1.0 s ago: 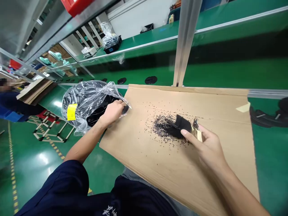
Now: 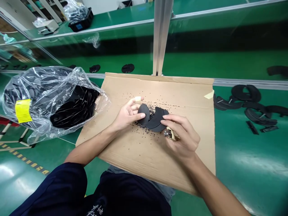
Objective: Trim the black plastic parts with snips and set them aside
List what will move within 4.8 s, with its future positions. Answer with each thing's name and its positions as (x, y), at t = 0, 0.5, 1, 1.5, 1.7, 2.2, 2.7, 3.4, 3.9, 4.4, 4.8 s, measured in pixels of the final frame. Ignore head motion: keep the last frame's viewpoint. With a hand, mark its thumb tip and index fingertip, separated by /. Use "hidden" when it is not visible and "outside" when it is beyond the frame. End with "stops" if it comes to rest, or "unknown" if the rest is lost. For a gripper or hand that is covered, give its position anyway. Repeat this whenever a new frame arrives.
yellow-handled snips: (170, 133) (171, 133) (172, 133) (171, 134) (171, 134) (167, 122) (171, 124) (165, 126) (163, 132) (160, 134) (160, 133)
curved black plastic part: (158, 120) (155, 122) (155, 122) (155, 123) (154, 124) (155, 131) (154, 125) (151, 128) (148, 127) (145, 129) (146, 129)
oval black plastic disc: (144, 114) (146, 118) (146, 119) (145, 120) (145, 120) (148, 127) (150, 124) (146, 127) (141, 125) (138, 128) (138, 127)
left hand: (145, 113)/(142, 101) (139, 118)/(148, 121) (136, 117)/(144, 121) (142, 122)/(147, 121) (144, 124)/(148, 121) (144, 127)/(147, 128) (143, 121)/(148, 106) (148, 127)/(152, 114) (147, 129)/(151, 118) (147, 133)/(148, 124) (147, 132)/(149, 124)
right hand: (165, 124)/(159, 121) (163, 126)/(157, 123) (163, 127)/(157, 125) (162, 127)/(156, 125) (161, 127)/(156, 125) (157, 119)/(155, 121) (154, 122)/(160, 121) (151, 125)/(155, 123) (152, 129)/(150, 127) (150, 131)/(147, 129) (149, 129)/(148, 129)

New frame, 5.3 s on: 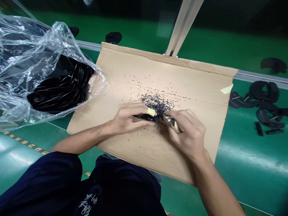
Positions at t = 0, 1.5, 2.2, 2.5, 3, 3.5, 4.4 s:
yellow-handled snips: (172, 124) (170, 136) (181, 121) (181, 129) (189, 121) (171, 121) (168, 125)
curved black plastic part: (149, 118) (148, 133) (155, 121) (159, 120) (154, 116) (155, 123) (154, 126)
oval black plastic disc: (144, 117) (141, 131) (151, 119) (153, 118) (146, 113) (149, 119) (148, 123)
left hand: (156, 125)/(155, 115) (155, 131)/(153, 129) (151, 110)/(155, 115) (156, 125)/(159, 116) (152, 115)/(154, 107) (154, 121)/(158, 117) (153, 126)/(159, 121)
right hand: (169, 118)/(164, 115) (157, 132)/(156, 133) (161, 118)/(165, 115) (162, 123)/(165, 116) (172, 119)/(181, 103) (169, 120)/(166, 113) (165, 122)/(162, 117)

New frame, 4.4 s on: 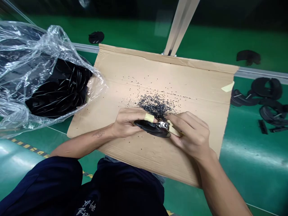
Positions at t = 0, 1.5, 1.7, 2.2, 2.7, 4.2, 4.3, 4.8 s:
yellow-handled snips: (169, 127) (169, 118) (166, 117) (159, 122) (157, 123) (196, 115) (194, 114) (198, 114)
curved black plastic part: (153, 129) (138, 62) (141, 37) (138, 46) (126, 40) stops
oval black plastic disc: (148, 125) (135, 62) (138, 36) (136, 45) (124, 40) stops
curved black plastic part: (248, 57) (248, 57) (248, 57) (248, 57) (248, 57) (164, 109) (164, 110) (163, 114)
left hand: (153, 128)/(159, 122) (128, 32)/(138, 54) (142, 34)/(144, 32) (143, 38)/(142, 38) (181, 53)/(179, 53) (124, 92)/(118, 95) (96, 78)/(91, 79) (123, 78)/(119, 78)
right hand: (165, 123)/(161, 118) (173, 116)/(171, 113) (171, 118)/(169, 116) (168, 121)/(165, 120) (165, 124)/(161, 122) (176, 111)/(183, 111) (176, 111)/(181, 111) (178, 111)/(184, 111)

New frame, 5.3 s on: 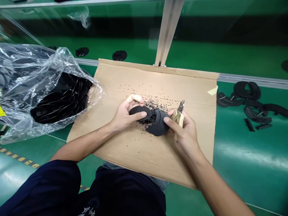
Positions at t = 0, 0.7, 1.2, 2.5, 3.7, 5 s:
yellow-handled snips: (179, 117) (177, 117) (175, 117) (170, 121) (164, 129) (161, 125)
curved black plastic part: (159, 124) (159, 123) (156, 121) (154, 119) (152, 127) (149, 122)
oval black plastic disc: (140, 113) (138, 106) (147, 118) (146, 116) (140, 124) (141, 120)
left hand: (147, 113)/(141, 102) (140, 102)/(139, 93) (148, 115)/(146, 109) (147, 118)/(151, 108) (152, 132)/(150, 121) (149, 126)/(151, 117)
right hand: (163, 116)/(170, 115) (160, 117)/(167, 116) (159, 118)/(167, 117) (154, 120)/(161, 118) (152, 125)/(153, 125) (158, 123)/(155, 118)

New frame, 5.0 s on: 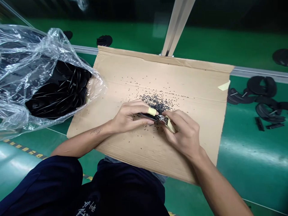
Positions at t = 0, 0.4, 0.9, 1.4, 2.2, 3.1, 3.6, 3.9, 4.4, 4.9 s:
yellow-handled snips: (167, 122) (167, 123) (165, 120) (169, 125) (168, 122) (167, 124) (168, 119) (175, 118) (182, 122) (170, 122)
curved black plastic part: (151, 118) (150, 120) (151, 118) (152, 118) (154, 123) (153, 124) (153, 119) (154, 113) (157, 117) (142, 38)
oval black plastic disc: (145, 116) (145, 118) (145, 117) (146, 115) (148, 120) (147, 121) (148, 118) (146, 113) (151, 117) (138, 39)
left hand: (155, 124)/(157, 114) (155, 125)/(158, 117) (156, 123)/(159, 114) (153, 118)/(153, 112) (151, 117)/(156, 116) (153, 120)/(155, 119) (156, 125)/(161, 115) (154, 116)/(155, 110) (147, 102)/(157, 119) (145, 25)/(148, 25)
right hand: (163, 120)/(160, 115) (168, 119)/(161, 116) (167, 117)/(162, 113) (162, 120)/(160, 118) (167, 118)/(161, 114) (171, 117)/(166, 115) (173, 114)/(166, 110) (173, 114)/(167, 109) (166, 118)/(169, 118) (169, 119)/(165, 115)

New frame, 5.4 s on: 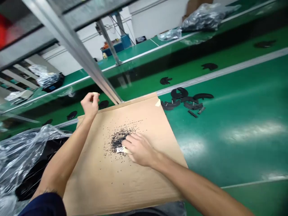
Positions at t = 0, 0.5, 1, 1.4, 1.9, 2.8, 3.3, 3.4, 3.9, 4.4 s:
yellow-handled snips: (123, 150) (123, 153) (130, 144) (136, 136) (144, 125) (130, 134) (130, 136) (130, 135) (125, 139) (127, 138)
curved black plastic part: (166, 80) (166, 80) (162, 85) (160, 88) (137, 104) (120, 136) (119, 140) (120, 139) (117, 145) (118, 142)
oval black plastic disc: hidden hidden hidden hidden hidden hidden (104, 133) (107, 136) (109, 146) (110, 145)
left hand: (96, 92)/(100, 95) (160, 97)/(161, 97) (168, 86)/(170, 79) (160, 85)/(163, 82) (131, 99)/(127, 98) (60, 142)/(62, 143) (101, 134)/(96, 131) (105, 134)/(102, 129) (112, 139)/(110, 134) (109, 138)/(109, 135)
right hand: (126, 150)/(125, 147) (127, 152)/(126, 149) (128, 154)/(128, 156) (128, 154)/(126, 151) (133, 116)/(136, 116) (116, 135)/(125, 134) (117, 136)/(124, 137) (118, 136)/(124, 137) (113, 142)/(121, 144) (115, 140)/(120, 140)

